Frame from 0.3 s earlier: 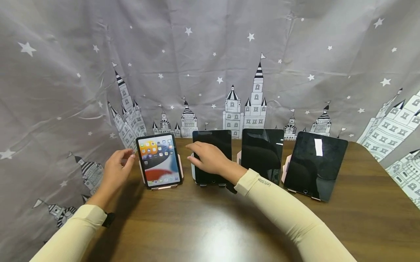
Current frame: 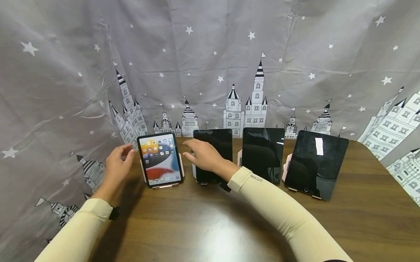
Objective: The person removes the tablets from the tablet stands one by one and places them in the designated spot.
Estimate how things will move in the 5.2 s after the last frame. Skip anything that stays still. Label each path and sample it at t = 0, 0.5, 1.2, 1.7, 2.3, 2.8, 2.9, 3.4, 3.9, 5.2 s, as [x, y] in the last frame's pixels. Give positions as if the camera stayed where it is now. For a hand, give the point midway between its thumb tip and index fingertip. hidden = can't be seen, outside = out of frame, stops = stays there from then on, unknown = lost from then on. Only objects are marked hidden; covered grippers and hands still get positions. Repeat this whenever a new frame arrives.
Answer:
tablet with lit screen: [159, 159] [159, 159] [159, 159] [160, 159] [160, 160] [159, 161] [159, 161] [158, 162] [160, 166] [159, 189]
left hand: [131, 149] [132, 148] [135, 146] [136, 146] [135, 148] [134, 150] [134, 151] [133, 152] [135, 154] [136, 173]
right hand: [183, 149] [178, 146] [176, 145] [174, 146] [175, 144] [175, 145] [175, 145] [174, 146] [177, 149] [178, 171]

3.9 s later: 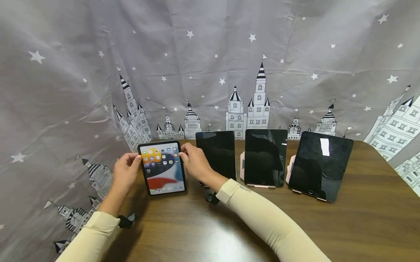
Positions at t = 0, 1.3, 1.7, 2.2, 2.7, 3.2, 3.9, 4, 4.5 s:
tablet with lit screen: [162, 168] [161, 191] [161, 198] [161, 202] [159, 212] [159, 216] [161, 222] [161, 223] [160, 227]
left hand: [138, 157] [140, 175] [139, 182] [140, 185] [141, 193] [141, 198] [143, 204] [143, 205] [143, 210]
right hand: [180, 152] [180, 173] [179, 179] [181, 183] [181, 192] [181, 197] [182, 202] [182, 204] [182, 209]

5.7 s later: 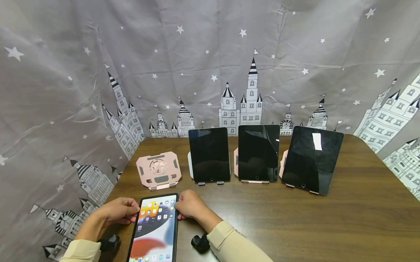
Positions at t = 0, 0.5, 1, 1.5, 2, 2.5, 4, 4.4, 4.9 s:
left hand: [137, 213] [137, 213] [138, 213] [138, 213] [138, 213] [137, 213] [176, 168] [180, 158] [184, 150]
right hand: [179, 209] [178, 209] [178, 208] [178, 209] [178, 209] [178, 210] [221, 164] [231, 151] [232, 144]

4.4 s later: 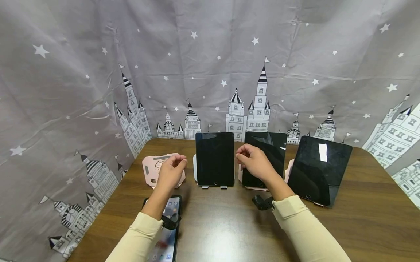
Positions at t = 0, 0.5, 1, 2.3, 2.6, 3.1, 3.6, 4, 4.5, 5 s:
black tablet: [215, 159] [215, 159] [215, 159] [215, 159] [215, 160] [214, 160] [215, 161] [215, 161] [212, 172] [212, 183]
left hand: [186, 160] [191, 152] [194, 145] [196, 145] [196, 145] [195, 146] [195, 147] [195, 148] [192, 156] [191, 165]
right hand: [237, 156] [238, 149] [238, 145] [234, 143] [234, 144] [234, 144] [235, 145] [235, 146] [233, 155] [232, 164]

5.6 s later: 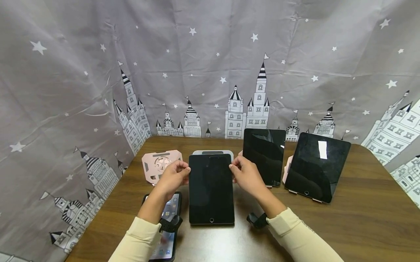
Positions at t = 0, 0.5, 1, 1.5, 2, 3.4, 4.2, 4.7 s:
black tablet: [211, 188] [211, 197] [210, 205] [209, 212] [208, 217] [205, 226] [202, 227] [202, 227]
left hand: [190, 169] [189, 177] [189, 183] [189, 190] [188, 195] [184, 203] stops
right hand: [231, 168] [231, 175] [230, 183] [230, 190] [229, 195] [226, 203] [224, 205] [223, 206]

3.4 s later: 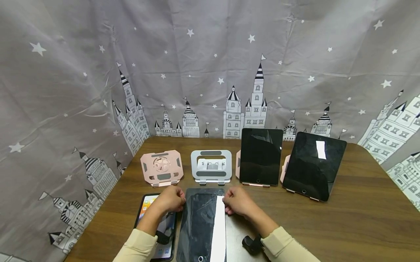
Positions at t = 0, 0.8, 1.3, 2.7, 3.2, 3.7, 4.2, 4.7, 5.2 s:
left hand: [183, 203] [181, 204] [182, 206] [204, 182] [230, 157] [241, 144] [242, 139] stops
right hand: [225, 203] [222, 204] [222, 205] [242, 181] [270, 160] [280, 148] [284, 139] [284, 141] [285, 143]

